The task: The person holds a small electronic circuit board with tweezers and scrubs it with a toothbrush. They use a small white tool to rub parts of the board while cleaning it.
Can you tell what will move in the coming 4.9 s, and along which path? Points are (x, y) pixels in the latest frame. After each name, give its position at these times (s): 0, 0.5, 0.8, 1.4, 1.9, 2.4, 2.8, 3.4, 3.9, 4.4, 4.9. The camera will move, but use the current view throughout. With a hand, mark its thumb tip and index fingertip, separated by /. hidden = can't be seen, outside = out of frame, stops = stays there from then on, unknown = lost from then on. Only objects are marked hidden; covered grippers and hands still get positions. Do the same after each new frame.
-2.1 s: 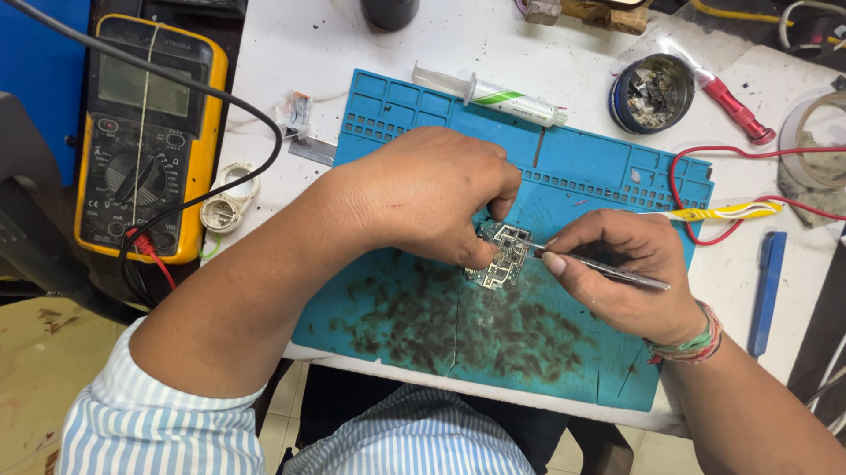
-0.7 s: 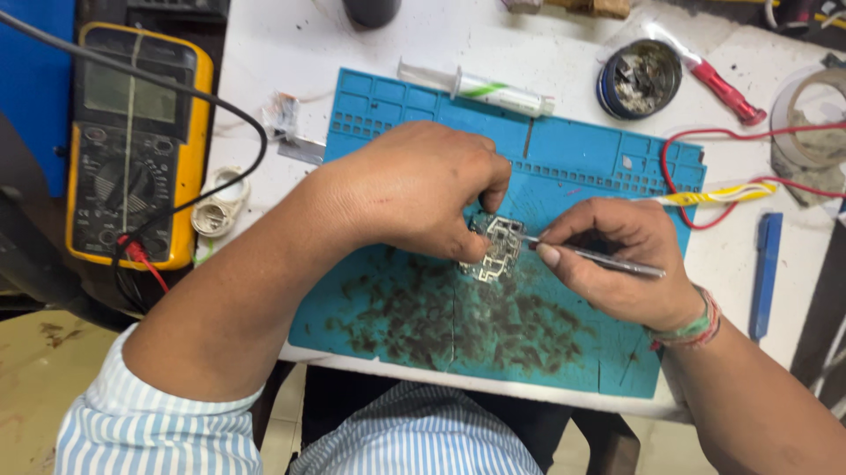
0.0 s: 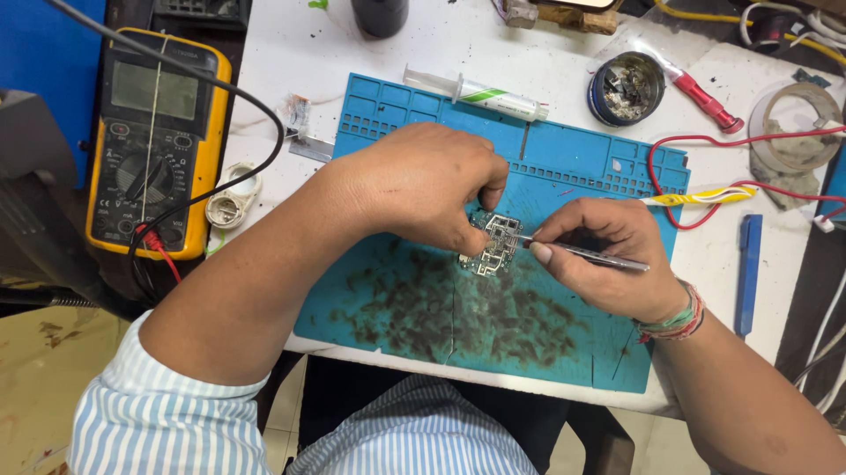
right hand: (545, 250)/(544, 247) (543, 247)/(544, 245) (542, 248)/(543, 246) (541, 249)/(543, 247) (540, 249)/(543, 247) (541, 249)/(543, 247) (541, 250)/(543, 248) (543, 251)/(542, 246) (541, 251)/(542, 247) (541, 251)/(542, 248) (551, 234)/(553, 225)

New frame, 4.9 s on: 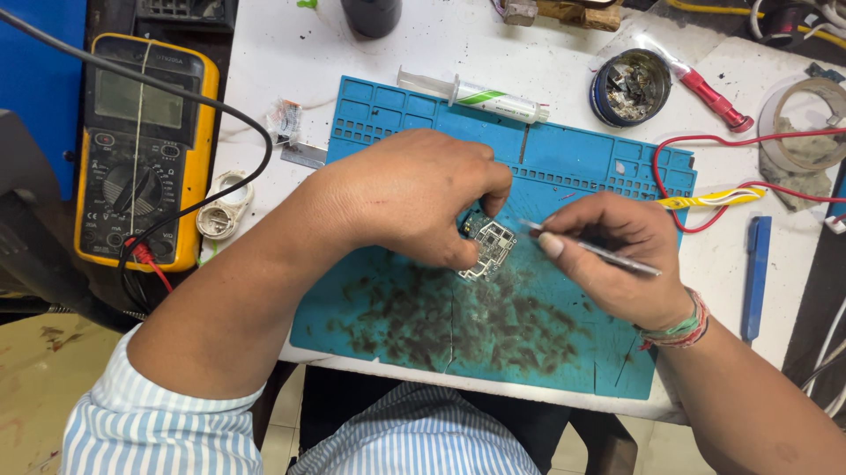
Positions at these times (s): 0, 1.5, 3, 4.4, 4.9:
metal tweezers: (591, 248) (573, 259) stops
right hand: (553, 242)/(555, 232) (542, 267)/(534, 252) stops

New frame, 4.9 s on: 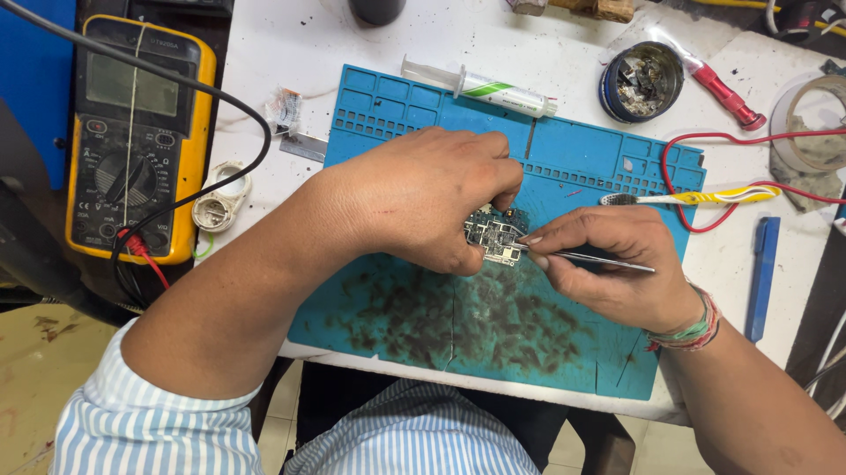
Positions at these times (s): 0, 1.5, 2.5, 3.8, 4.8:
metal tweezers: (580, 257) (578, 261) (608, 228) (577, 261) (575, 265)
right hand: (550, 264)/(541, 250) (547, 267)/(537, 251) (570, 217)/(580, 201) (540, 255)/(544, 239) (540, 259)/(544, 244)

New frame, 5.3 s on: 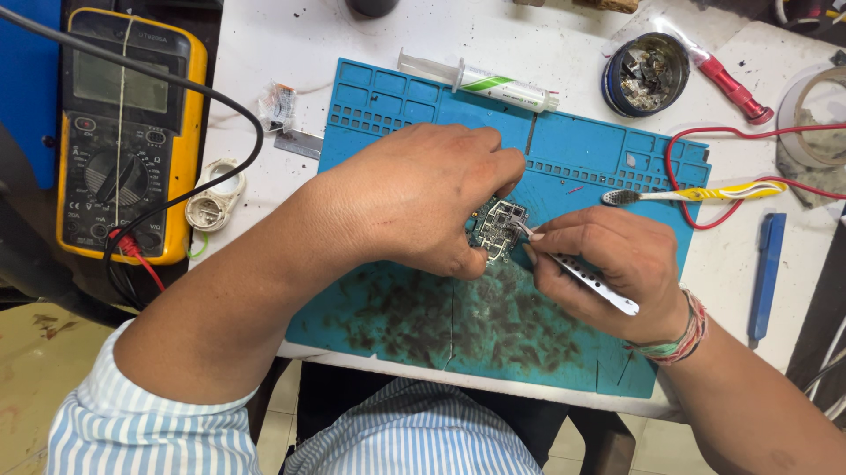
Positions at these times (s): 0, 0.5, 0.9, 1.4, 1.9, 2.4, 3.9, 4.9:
metal tweezers: (572, 267) (572, 270) (571, 268) (571, 267) (571, 270) (572, 269) (572, 269) (631, 195)
right hand: (538, 257)/(540, 241) (535, 258)/(540, 242) (537, 257)/(542, 243) (536, 257)/(541, 242) (535, 260)/(541, 244) (536, 258)/(541, 243) (536, 260)/(542, 244) (617, 206)/(637, 149)

